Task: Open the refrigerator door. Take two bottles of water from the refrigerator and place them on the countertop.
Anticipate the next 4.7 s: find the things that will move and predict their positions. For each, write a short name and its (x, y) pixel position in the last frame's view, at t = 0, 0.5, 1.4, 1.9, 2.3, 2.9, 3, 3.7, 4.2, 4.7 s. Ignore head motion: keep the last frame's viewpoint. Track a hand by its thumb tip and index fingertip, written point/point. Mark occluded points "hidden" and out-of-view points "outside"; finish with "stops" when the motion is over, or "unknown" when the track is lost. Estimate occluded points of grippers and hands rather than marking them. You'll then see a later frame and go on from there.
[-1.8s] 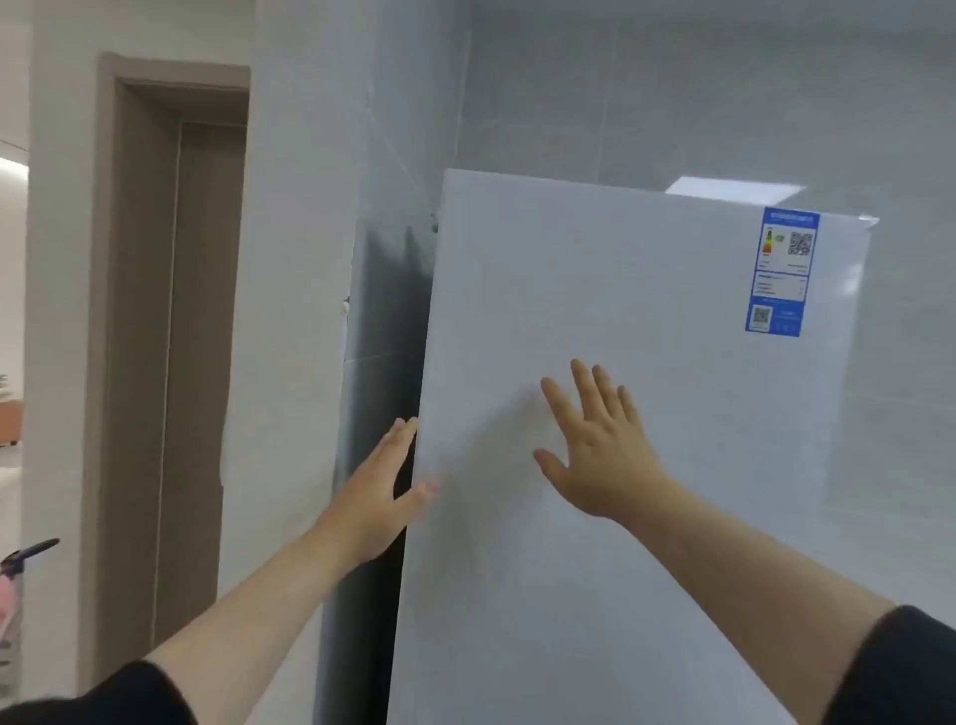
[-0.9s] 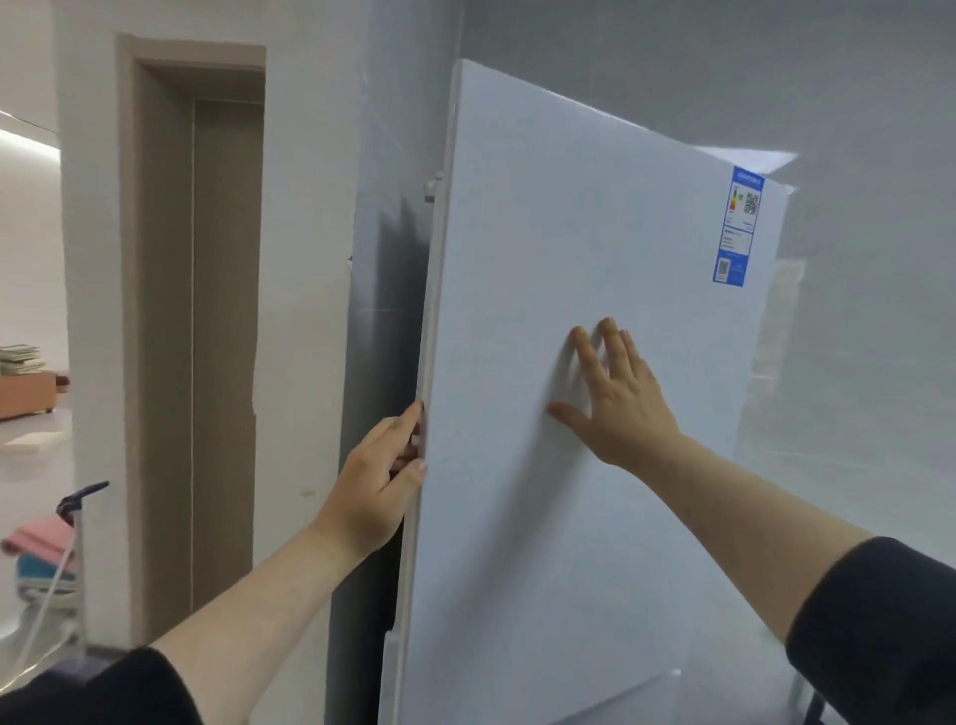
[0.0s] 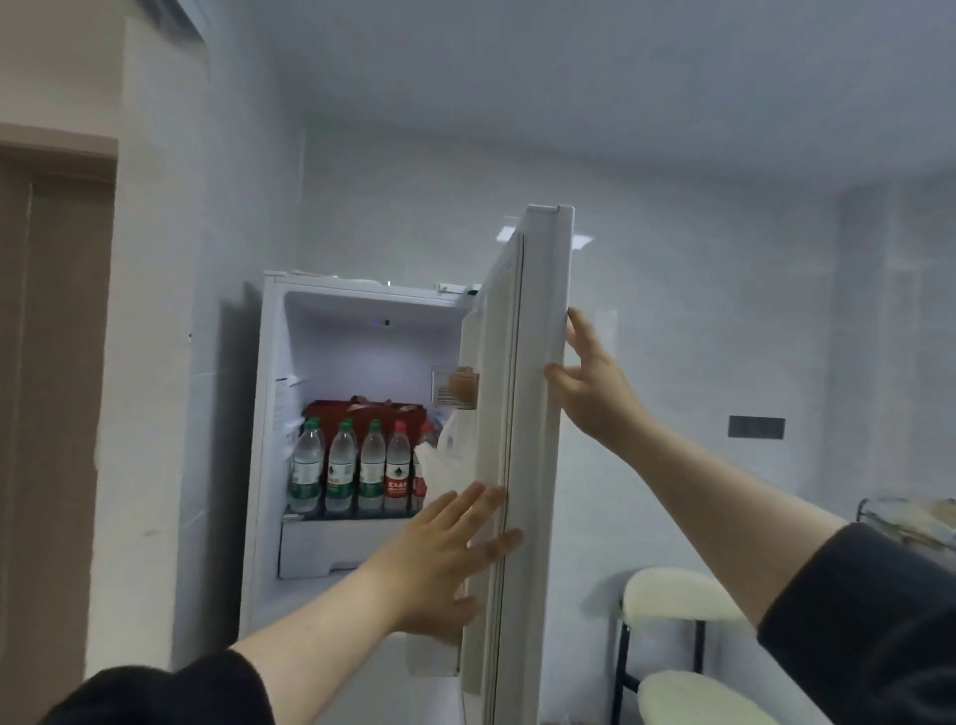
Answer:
white refrigerator door: (508, 471) (548, 474) (592, 449) stops
green-capped water bottle: (306, 469) (306, 469) (306, 469) (306, 469) (306, 469) (317, 448) (316, 449) (311, 449) (319, 406) (330, 400)
green-capped water bottle: (341, 469) (341, 469) (341, 469) (341, 469) (341, 469) (340, 463) (341, 464) (343, 456) (363, 408) (395, 408)
left hand: (487, 591)/(526, 525) (561, 592)/(593, 530) (235, 379)/(218, 327) (282, 384)/(273, 351) (327, 412)/(316, 389) (324, 453)/(304, 433) (325, 455)/(309, 441) (327, 445)/(312, 437) (342, 401)/(334, 387) (347, 400)/(364, 379)
right hand: (551, 366)/(560, 303) (629, 374)/(633, 314) (338, 394)/(362, 347) (330, 391)/(348, 361) (337, 419)/(355, 402) (334, 449)/(343, 438) (334, 450)/(346, 439) (335, 461)/(346, 443) (351, 407)/(370, 390) (388, 409)/(404, 385)

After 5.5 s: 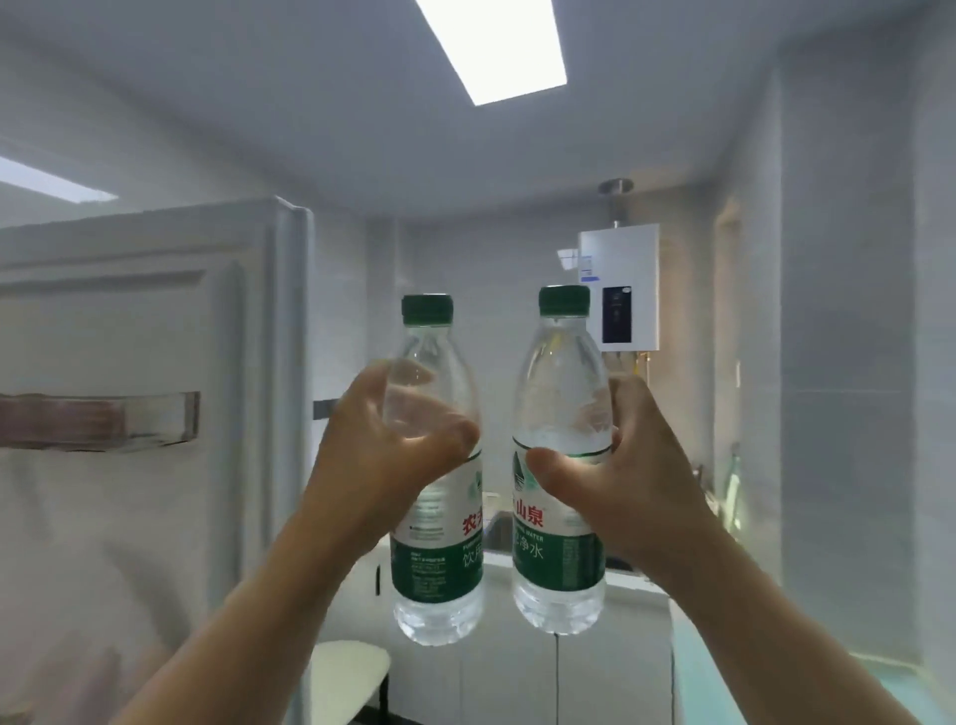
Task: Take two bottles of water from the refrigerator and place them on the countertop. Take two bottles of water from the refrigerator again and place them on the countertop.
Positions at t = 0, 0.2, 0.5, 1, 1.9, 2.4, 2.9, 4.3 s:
green-capped water bottle: (433, 471) (589, 485) (641, 487) (659, 479) (710, 558) (699, 589) (693, 552) hidden
green-capped water bottle: (562, 460) (699, 483) (739, 491) (726, 478) (752, 576) (736, 598) (724, 560) hidden
left hand: (473, 435)/(444, 377) (623, 458)/(587, 410) (677, 473)/(653, 442) (683, 473)/(671, 450) (723, 570)/(710, 550) (713, 604)/(697, 580) (698, 544)/(675, 514) (495, 469)/(420, 412)
right hand: (517, 454)/(566, 390) (653, 481)/(695, 424) (715, 494)/(744, 454) (711, 485)/(737, 460) (741, 586)/(758, 570) (727, 610)/(743, 592) (724, 544)/(743, 525) (503, 467)/(478, 419)

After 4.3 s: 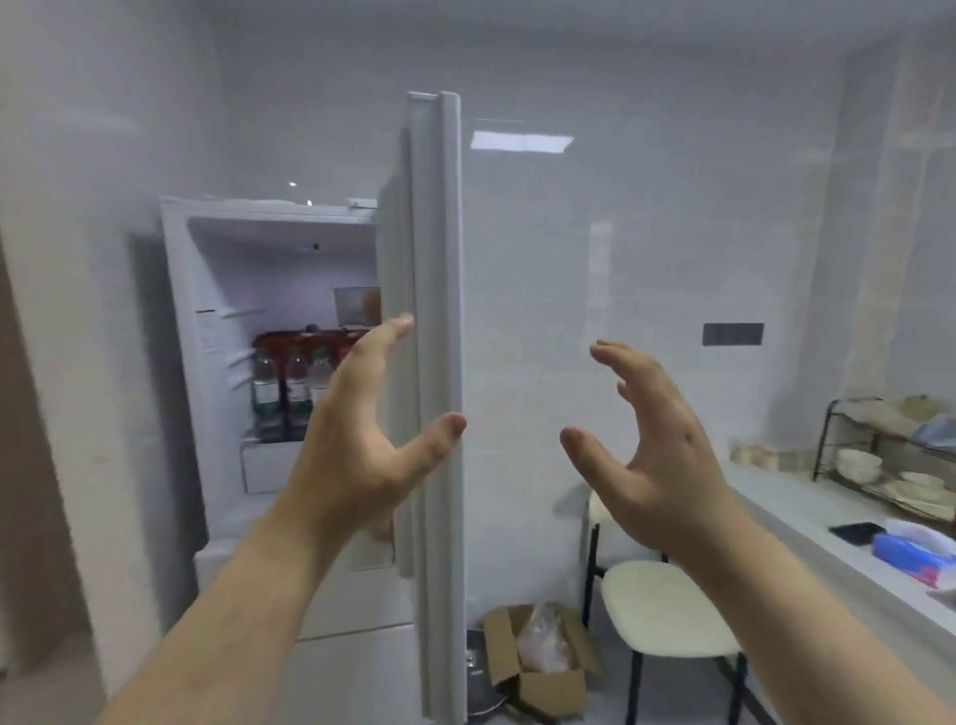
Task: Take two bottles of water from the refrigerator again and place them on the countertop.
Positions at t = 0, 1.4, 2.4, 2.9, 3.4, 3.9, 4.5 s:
green-capped water bottle: (266, 389) (266, 389) (263, 381) (261, 386) (238, 364) (239, 355) (233, 373)
green-capped water bottle: (320, 381) (320, 381) (306, 387) (298, 385) (280, 372) (266, 368) (254, 403)
left hand: (464, 412)/(414, 318) (198, 382)/(178, 359) (270, 364)/(260, 358) (271, 367)/(261, 355) (247, 346)/(234, 326) (249, 340)/(228, 319) (261, 348)/(252, 306)
right hand: (569, 425)/(589, 348) (252, 385)/(266, 359) (294, 365)/(302, 354) (280, 373)/(294, 354) (262, 354)/(274, 338) (247, 348)/(259, 327) (239, 360)/(262, 319)

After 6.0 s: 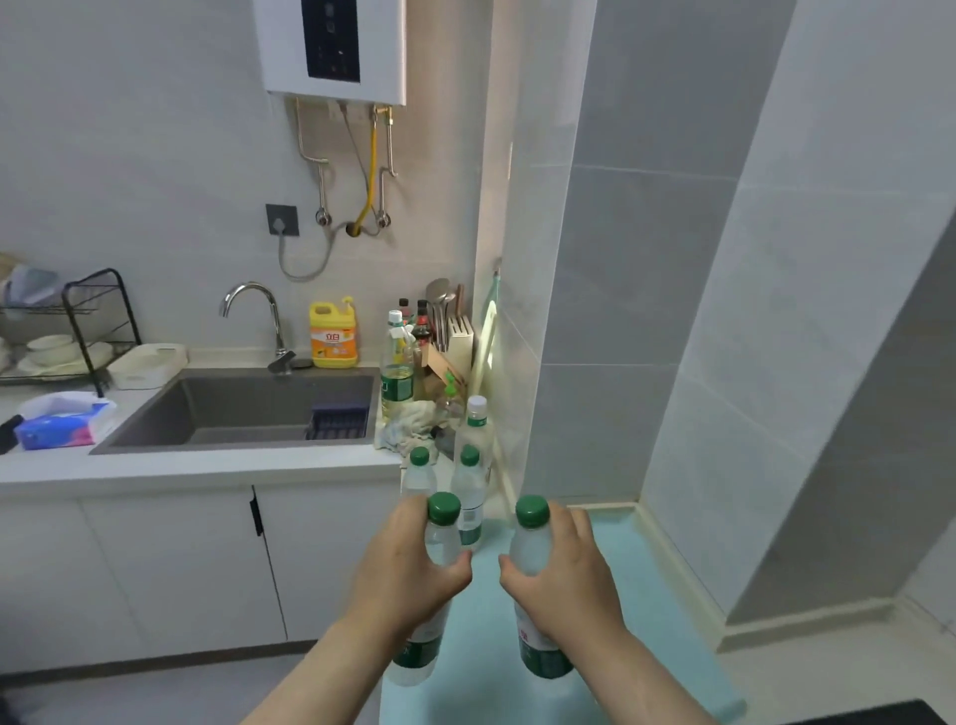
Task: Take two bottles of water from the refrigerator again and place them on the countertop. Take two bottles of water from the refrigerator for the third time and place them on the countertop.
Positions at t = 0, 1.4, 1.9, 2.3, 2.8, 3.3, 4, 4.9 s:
green-capped water bottle: (427, 587) (422, 540) (414, 559) (414, 559) hidden hidden hidden hidden
green-capped water bottle: (539, 590) (478, 543) (478, 565) (478, 565) hidden hidden hidden hidden
left hand: (472, 552)/(447, 514) (442, 527)/(396, 461) (337, 485)/(309, 411) outside unknown
right hand: (500, 551)/(532, 509) (459, 525)/(493, 478) (450, 459)/(473, 408) (138, 398)/(199, 273) unknown

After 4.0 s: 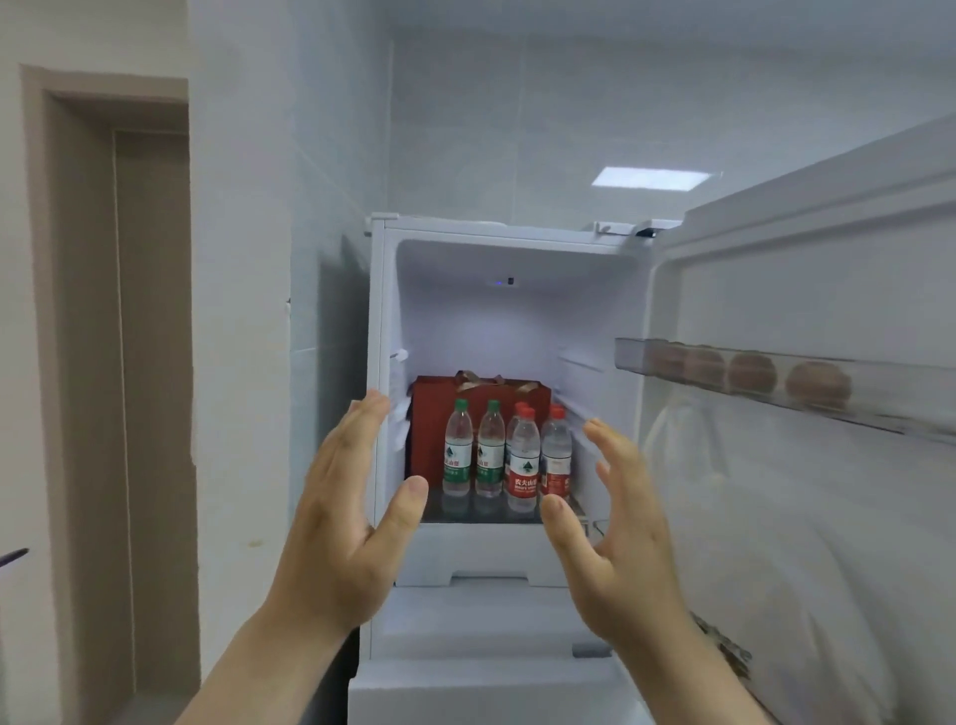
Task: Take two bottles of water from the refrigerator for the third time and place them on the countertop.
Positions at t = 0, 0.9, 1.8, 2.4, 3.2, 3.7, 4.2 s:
green-capped water bottle: (457, 453) (457, 453) (438, 447) (437, 455) (481, 386) (602, 371) outside
green-capped water bottle: (490, 453) (490, 453) (485, 450) (483, 458) (552, 399) (734, 411) hidden
left hand: (419, 479)/(393, 390) (451, 404)/(433, 381) (456, 438)/(434, 421) (453, 464)/(437, 450) (496, 424)/(485, 392) (627, 459)/(628, 391) outside
right hand: (548, 493)/(577, 420) (480, 415)/(504, 393) (475, 426)/(491, 410) (463, 469)/(479, 458) (518, 425)/(542, 404) (679, 472)/(720, 434) unknown

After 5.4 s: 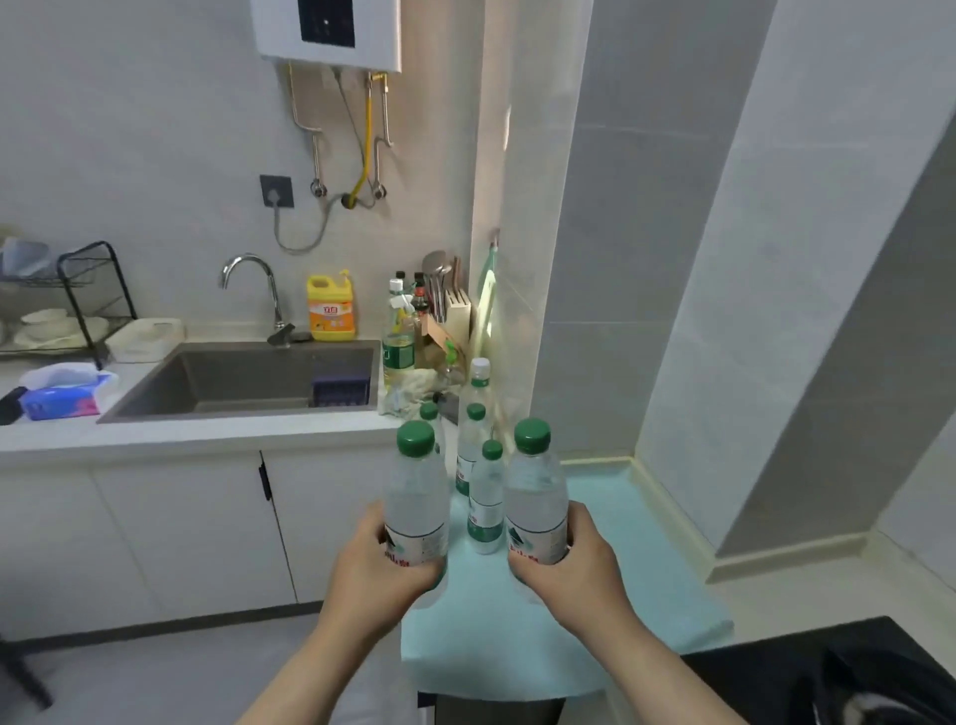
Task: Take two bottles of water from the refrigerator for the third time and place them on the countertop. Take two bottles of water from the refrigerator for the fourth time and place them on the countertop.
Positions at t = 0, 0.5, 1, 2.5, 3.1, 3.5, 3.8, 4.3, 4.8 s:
green-capped water bottle: (417, 508) (434, 533) (431, 538) hidden hidden hidden hidden hidden hidden
green-capped water bottle: (535, 505) (498, 533) (497, 541) hidden hidden hidden hidden hidden hidden
left hand: (446, 565)/(418, 522) (453, 565)/(432, 535) (454, 576)/(431, 536) unknown
right hand: (514, 559)/(540, 520) (477, 572)/(498, 547) (473, 578)/(498, 542) unknown

